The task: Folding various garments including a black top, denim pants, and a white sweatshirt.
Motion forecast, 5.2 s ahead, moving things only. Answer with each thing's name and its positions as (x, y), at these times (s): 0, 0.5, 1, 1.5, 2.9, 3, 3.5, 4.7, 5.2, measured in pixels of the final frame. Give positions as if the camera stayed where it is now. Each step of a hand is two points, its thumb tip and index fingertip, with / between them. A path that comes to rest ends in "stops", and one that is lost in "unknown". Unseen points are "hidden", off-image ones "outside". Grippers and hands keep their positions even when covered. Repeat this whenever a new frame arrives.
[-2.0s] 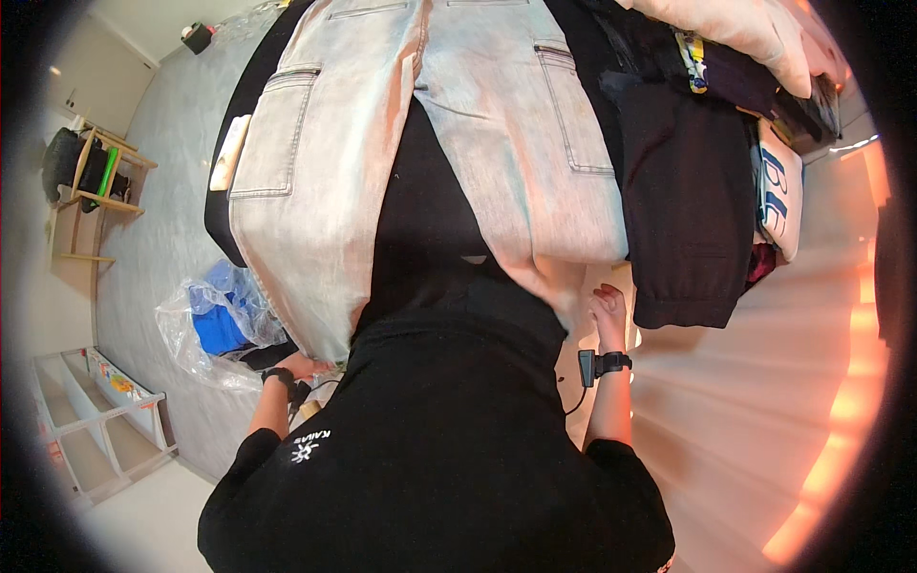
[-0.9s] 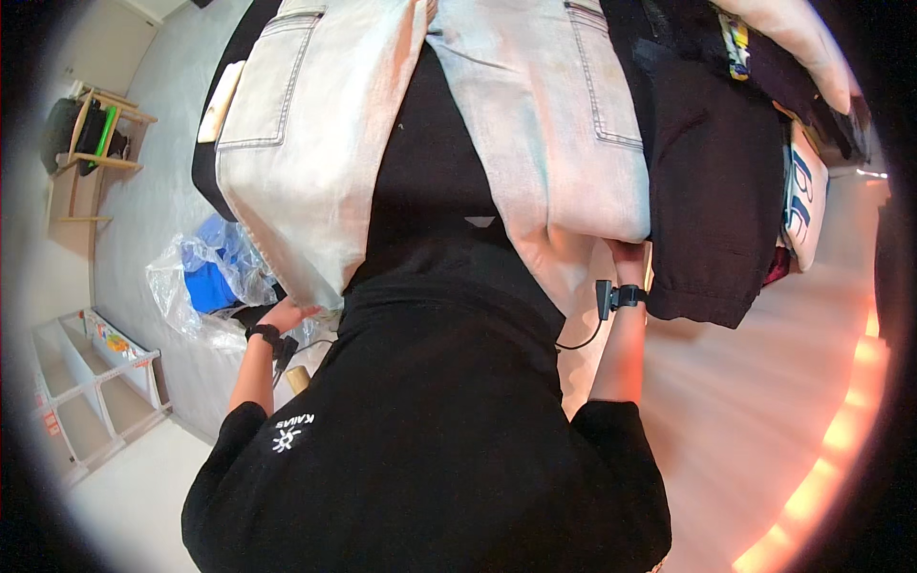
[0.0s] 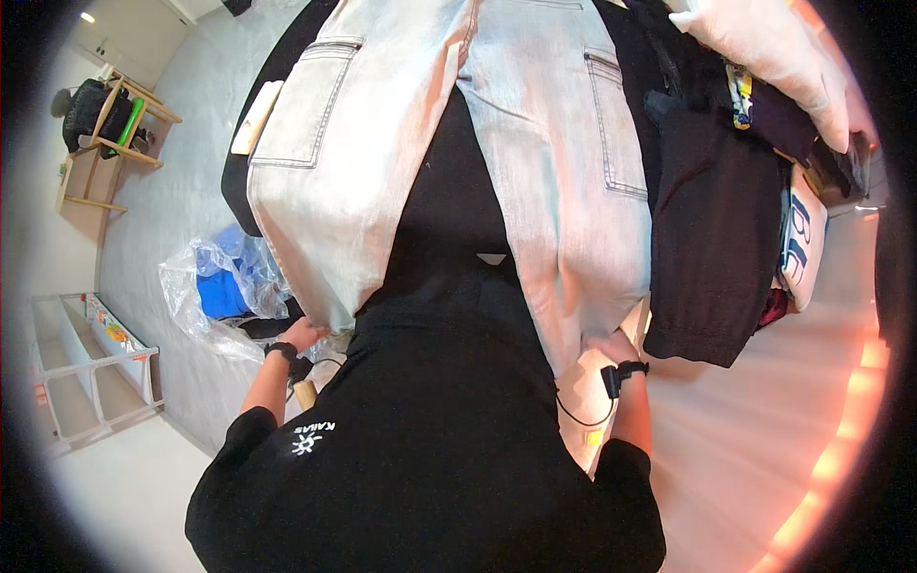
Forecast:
light blue denim cargo pants: (466, 79) (465, 77) (426, 106) (411, 103) (378, 150) (362, 141) (366, 135) (368, 106) (366, 114)
left hand: (327, 329)/(327, 323) (321, 316)/(316, 317) (314, 352)/(321, 213) (295, 200)/(296, 180) (314, 331)/(320, 324) (314, 332)/(319, 326) (320, 328)/(318, 312) (268, 135)/(264, 153) (273, 129)/(266, 135)
right hand: (585, 339)/(591, 323) (623, 379)/(606, 351) (429, 312)/(423, 271) (390, 236)/(395, 178) outside outside outside (446, 36)/(459, 25) (439, 47)/(454, 36)

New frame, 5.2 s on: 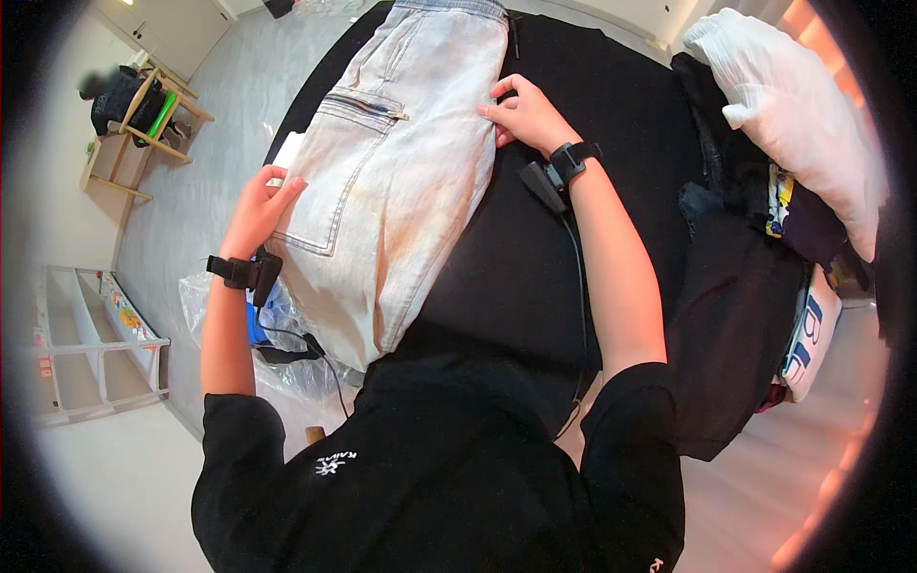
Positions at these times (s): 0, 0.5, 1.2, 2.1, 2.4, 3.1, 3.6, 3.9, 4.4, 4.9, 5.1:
light blue denim cargo pants: (394, 179) (377, 202) (371, 208) (376, 194) (322, 265) (296, 327) (380, 102) (412, 121) (413, 123) (398, 137) (379, 161)
left hand: (299, 183)/(292, 185) (286, 235)/(288, 236) (315, 287)/(310, 271) (310, 352)/(307, 329) (193, 377)/(198, 356) (219, 392)/(195, 356) (287, 12)/outside (381, 116)/(370, 84) (374, 87)/(353, 91) (342, 98)/(333, 99) (305, 153)/(297, 147)
right hand: (474, 112)/(491, 98) (461, 182)/(479, 158) (450, 304)/(446, 285) (404, 362)/(361, 343) (357, 371)/(312, 330) (331, 421)/(299, 433) outside (460, 79)/(471, 83) (439, 85)/(447, 77) (425, 126)/(425, 111) (404, 188)/(397, 161)

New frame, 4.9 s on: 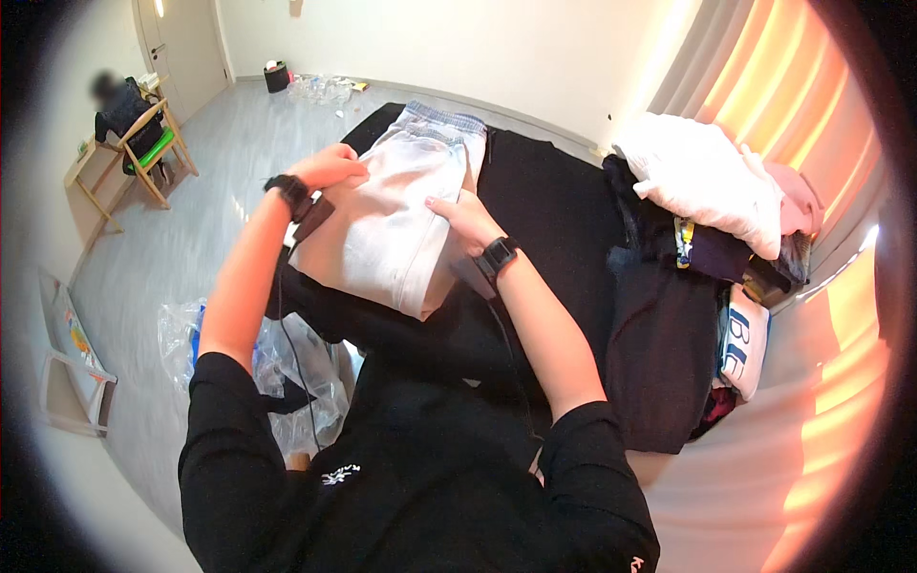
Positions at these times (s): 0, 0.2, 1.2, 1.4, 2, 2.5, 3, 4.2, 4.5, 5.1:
light blue denim cargo pants: (398, 212) (391, 223) (385, 243) (384, 241) (382, 251) (390, 155) (425, 160) (434, 151) (427, 151) (313, 191)
left hand: (367, 172)/(357, 171) (337, 204)/(329, 199) (288, 310)/(299, 307) (268, 321)/(282, 292) (278, 324)/(291, 302) (306, 115)/(313, 113) (392, 131)/(378, 126) (396, 133)/(383, 144) (397, 136)/(395, 143) (175, 128)/(193, 107)
right hand: (426, 202)/(424, 194) (415, 240)/(407, 223) (410, 358)/(418, 316) (426, 349)/(398, 327) (411, 344)/(381, 325) (468, 194)/(461, 178) (459, 170)/(464, 176) (471, 170)/(483, 174) (446, 186)/(447, 184) (398, 117)/(369, 115)

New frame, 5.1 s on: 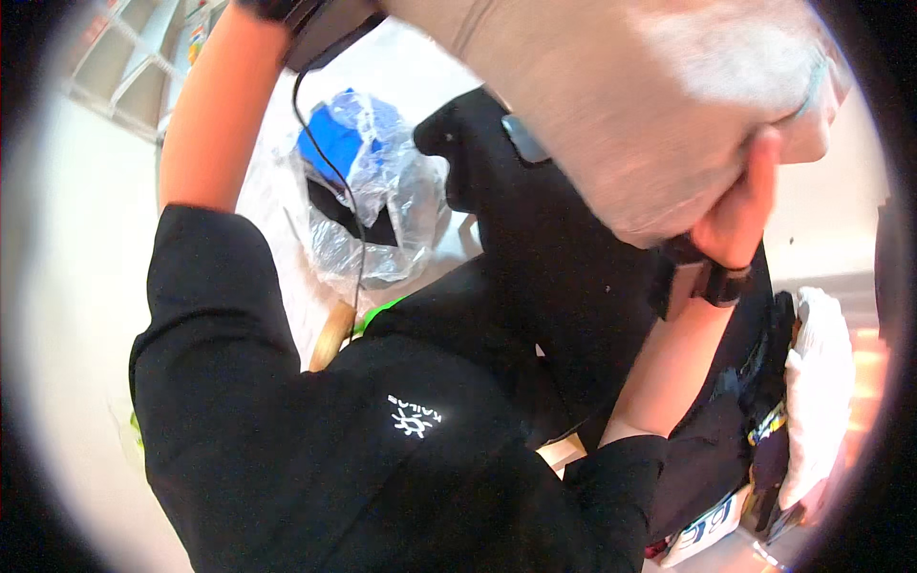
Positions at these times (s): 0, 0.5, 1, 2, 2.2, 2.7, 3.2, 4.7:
light blue denim cargo pants: (645, 100) (304, 182) (282, 199) (319, 222) (331, 237) (328, 229) stops
clear plastic bag of clothes: (358, 186) (285, 130) (295, 119) (326, 176) (337, 181) (334, 180) (347, 189) (367, 181)
left hand: outside (277, 191)/(284, 202) (302, 265)/(308, 276) (266, 255)/(270, 274) (290, 253)/(293, 270) (250, 241)/(250, 255) (274, 241)/(273, 258) (238, 161)/(247, 177)
right hand: (761, 130)/(718, 84) (381, 173)/(384, 121) (353, 192)/(345, 143) (381, 208)/(372, 183) (389, 228)/(389, 220) (428, 217)/(439, 180) (420, 210)/(425, 213) (424, 231)/(432, 204)

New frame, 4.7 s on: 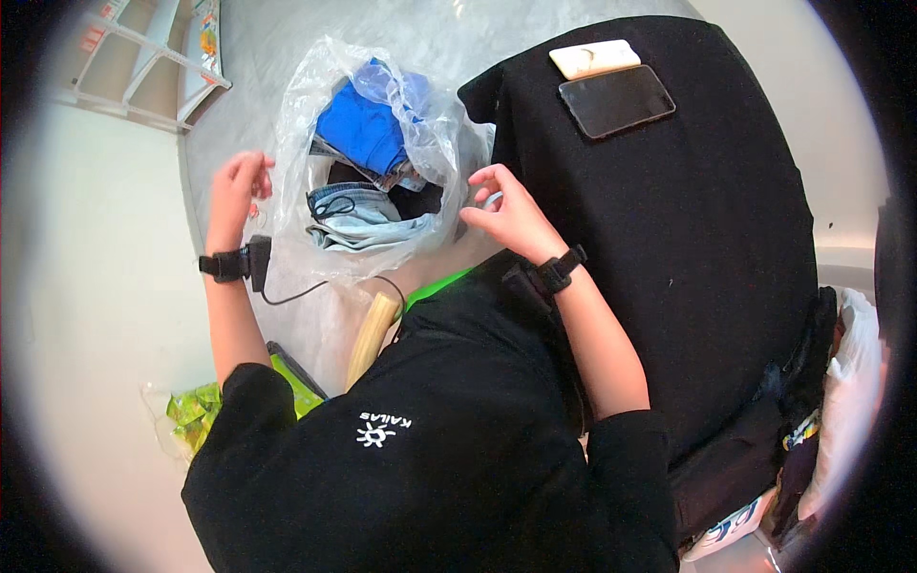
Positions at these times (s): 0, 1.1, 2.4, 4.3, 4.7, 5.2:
white shirt with blue trim and lettering: (731, 527) (731, 527) (733, 519) (720, 270) (771, 240) (701, 269)
left hand: (256, 152)/(268, 167) (790, 324)/(767, 319) (737, 274)/(723, 280) (755, 226)/(762, 221) (737, 63)/(752, 59) (641, 142)/(690, 176)
right hand: (468, 214)/(476, 183) (683, 285)/(672, 265) (715, 528)/(725, 532) (745, 273)/(762, 261) (800, 383)/(814, 374) (710, 380)/(729, 346)

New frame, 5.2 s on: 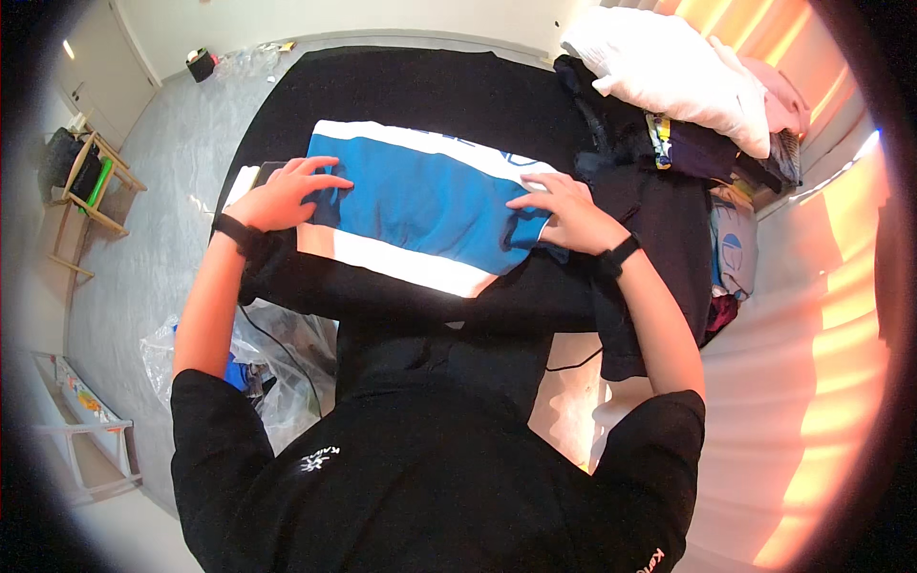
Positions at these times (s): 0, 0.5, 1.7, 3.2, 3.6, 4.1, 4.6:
white shirt with blue trim and lettering: (427, 205) (424, 193) (423, 149) (439, 153) (449, 174) (453, 381) (520, 464)
left hand: (302, 206)/(346, 179) (301, 233)/(317, 219) (404, 200)/(404, 186) (379, 233)/(374, 224) (421, 256)/(421, 255) (496, 382)/(527, 381) (497, 431)/(530, 414)
right hand: (541, 236)/(516, 205) (557, 190)/(548, 190) (503, 201)/(504, 187) (419, 249)/(395, 254) (463, 220)/(456, 188) (502, 470)/(494, 466) (621, 519)/(618, 496)

